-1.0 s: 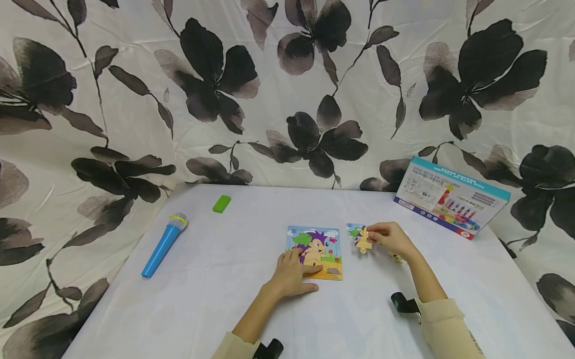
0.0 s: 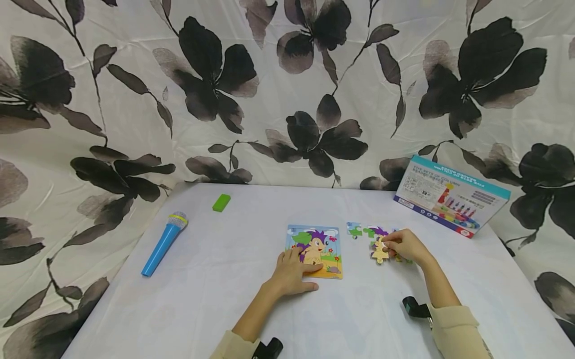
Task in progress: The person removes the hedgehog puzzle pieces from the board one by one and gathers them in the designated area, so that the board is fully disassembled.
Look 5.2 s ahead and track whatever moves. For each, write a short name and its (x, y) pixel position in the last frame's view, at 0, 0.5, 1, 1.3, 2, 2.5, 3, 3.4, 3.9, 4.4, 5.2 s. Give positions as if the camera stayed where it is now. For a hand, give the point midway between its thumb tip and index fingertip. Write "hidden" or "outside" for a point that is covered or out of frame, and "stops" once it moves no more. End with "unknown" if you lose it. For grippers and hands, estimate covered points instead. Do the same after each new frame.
right hand: (374, 243) (371, 241) (371, 241) (370, 243) (372, 244) (372, 244) (349, 237) (318, 244) (300, 244) (292, 247) (294, 248)

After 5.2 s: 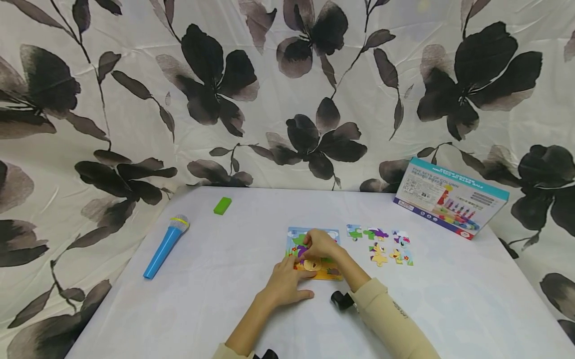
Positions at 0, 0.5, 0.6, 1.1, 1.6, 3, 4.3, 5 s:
purple spines and flower edge puzzle piece: (298, 252) (299, 251) (299, 251) (305, 247) (335, 245) (359, 250) stops
right hand: (294, 250) (294, 246) (294, 245) (301, 242) (330, 239) (351, 243) (345, 251) (347, 254)

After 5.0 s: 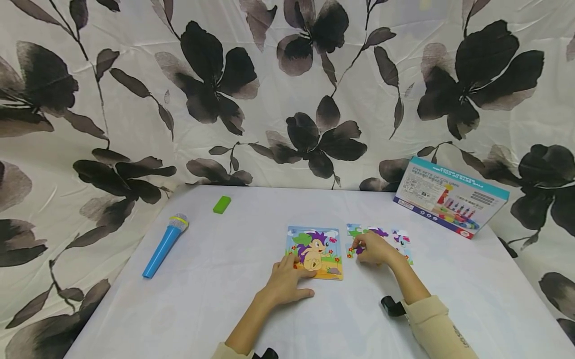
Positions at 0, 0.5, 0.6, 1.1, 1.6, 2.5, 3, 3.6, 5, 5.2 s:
grass and rock corner puzzle piece: (332, 268) (332, 268) (332, 268) (332, 268) (329, 267) (330, 264) (333, 261) (351, 262) (410, 281) (409, 281)
right hand: (347, 253) (332, 251) (327, 254) (317, 264) (319, 262) (321, 260) (324, 255) (346, 252) (403, 276) (402, 276)

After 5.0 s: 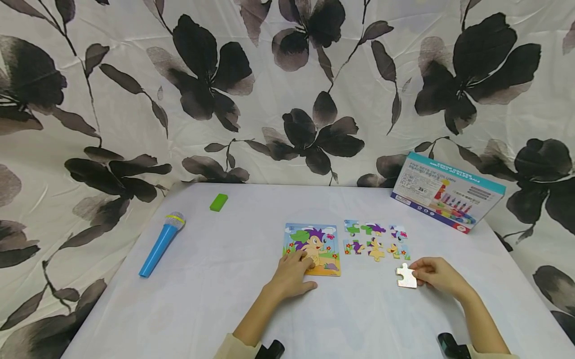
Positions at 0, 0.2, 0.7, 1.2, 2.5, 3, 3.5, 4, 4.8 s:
left hand: (307, 274) (307, 274) (308, 273) (308, 273) (307, 273) (306, 273) (304, 272) (297, 264) (294, 265)
right hand: (401, 271) (400, 272) (395, 277) (395, 278) (394, 273) (351, 255) (313, 257) (306, 261) (306, 261)

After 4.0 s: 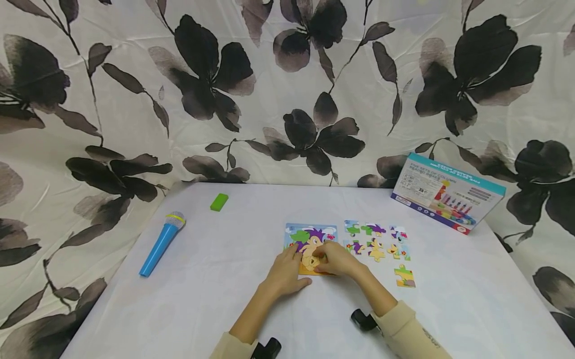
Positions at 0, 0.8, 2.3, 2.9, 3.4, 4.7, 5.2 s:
hedgehog feet orange edge puzzle piece: (311, 266) (312, 264) (330, 260) (371, 264) (380, 270) stops
right hand: (306, 261) (306, 261) (328, 254) (367, 256) (376, 262) (371, 274) (372, 274)

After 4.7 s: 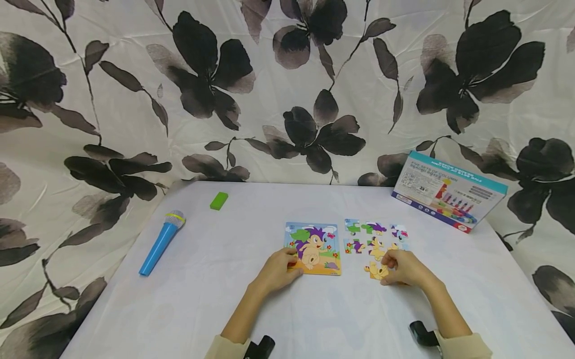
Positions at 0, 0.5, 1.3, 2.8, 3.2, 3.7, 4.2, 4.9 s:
right hand: (371, 273) (372, 272) (374, 262) (373, 269) (379, 271) (387, 279) (387, 279) (366, 259)

